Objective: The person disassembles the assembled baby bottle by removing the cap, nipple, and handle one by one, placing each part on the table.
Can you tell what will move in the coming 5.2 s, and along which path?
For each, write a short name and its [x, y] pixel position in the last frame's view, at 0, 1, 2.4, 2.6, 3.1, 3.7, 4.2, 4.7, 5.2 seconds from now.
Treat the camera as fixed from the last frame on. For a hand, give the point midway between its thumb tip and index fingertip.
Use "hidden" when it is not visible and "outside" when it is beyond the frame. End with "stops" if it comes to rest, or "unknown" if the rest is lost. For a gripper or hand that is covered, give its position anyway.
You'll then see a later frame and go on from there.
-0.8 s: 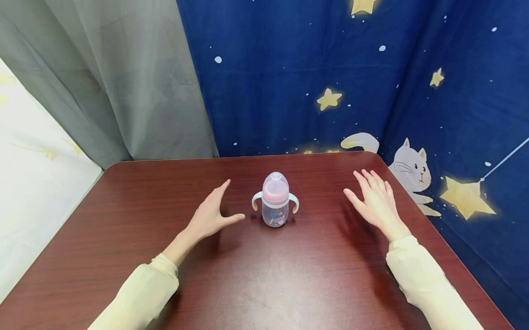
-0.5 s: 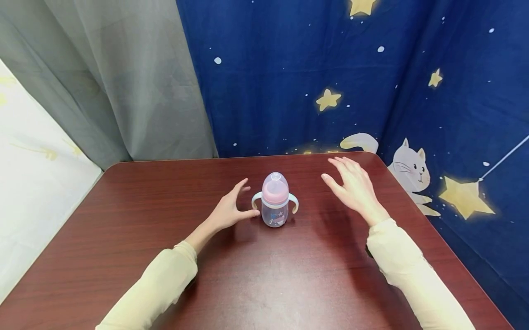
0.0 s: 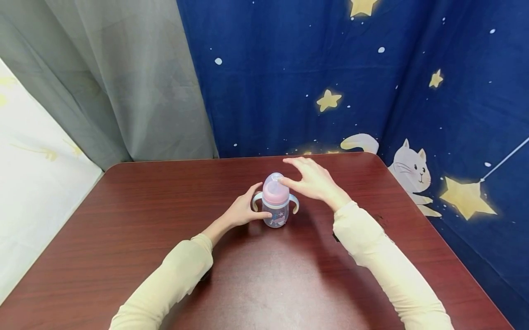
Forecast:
clear baby bottle with handles: [275, 212] [269, 206] [261, 210] [261, 210] [261, 212] [261, 212] [244, 210] stops
clear dome cap: [275, 183] [282, 176] [297, 194] [299, 195] [302, 198] [303, 198] [330, 175] [345, 169] [355, 167]
nipple with pink screw ring: [275, 193] [278, 185] [286, 198] [287, 198] [290, 202] [290, 202] [274, 199] [271, 196] [270, 196]
left hand: [262, 199] [262, 195] [262, 208] [262, 208] [262, 211] [262, 211] [245, 208] stops
right hand: [277, 170] [277, 173] [282, 198] [284, 198] [287, 202] [289, 203] [318, 177] [334, 170] [346, 168]

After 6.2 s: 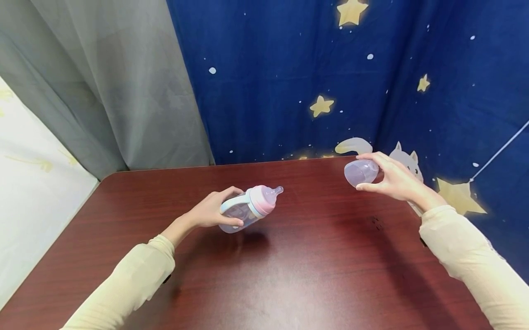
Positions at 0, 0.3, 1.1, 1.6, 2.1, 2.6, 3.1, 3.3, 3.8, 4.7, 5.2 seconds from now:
clear dome cap: [361, 173] [361, 179] [356, 197] [353, 204] [352, 209] [350, 212] [349, 214] stops
right hand: [354, 173] [355, 180] [349, 196] [346, 204] [345, 208] [343, 212] [342, 215] [342, 216] [341, 217] [339, 198] [310, 183]

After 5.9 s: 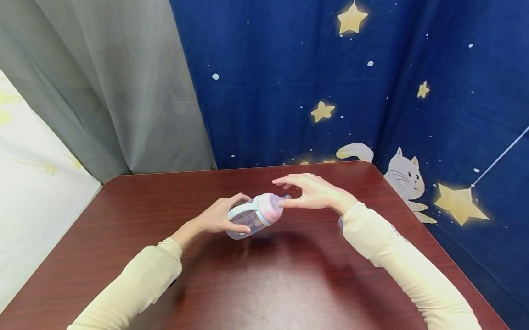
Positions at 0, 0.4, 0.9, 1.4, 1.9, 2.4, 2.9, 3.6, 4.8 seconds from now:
right hand: [272, 195] [266, 200] [263, 205] [264, 207] [267, 209] [267, 208] [266, 212] [267, 210] [271, 213]

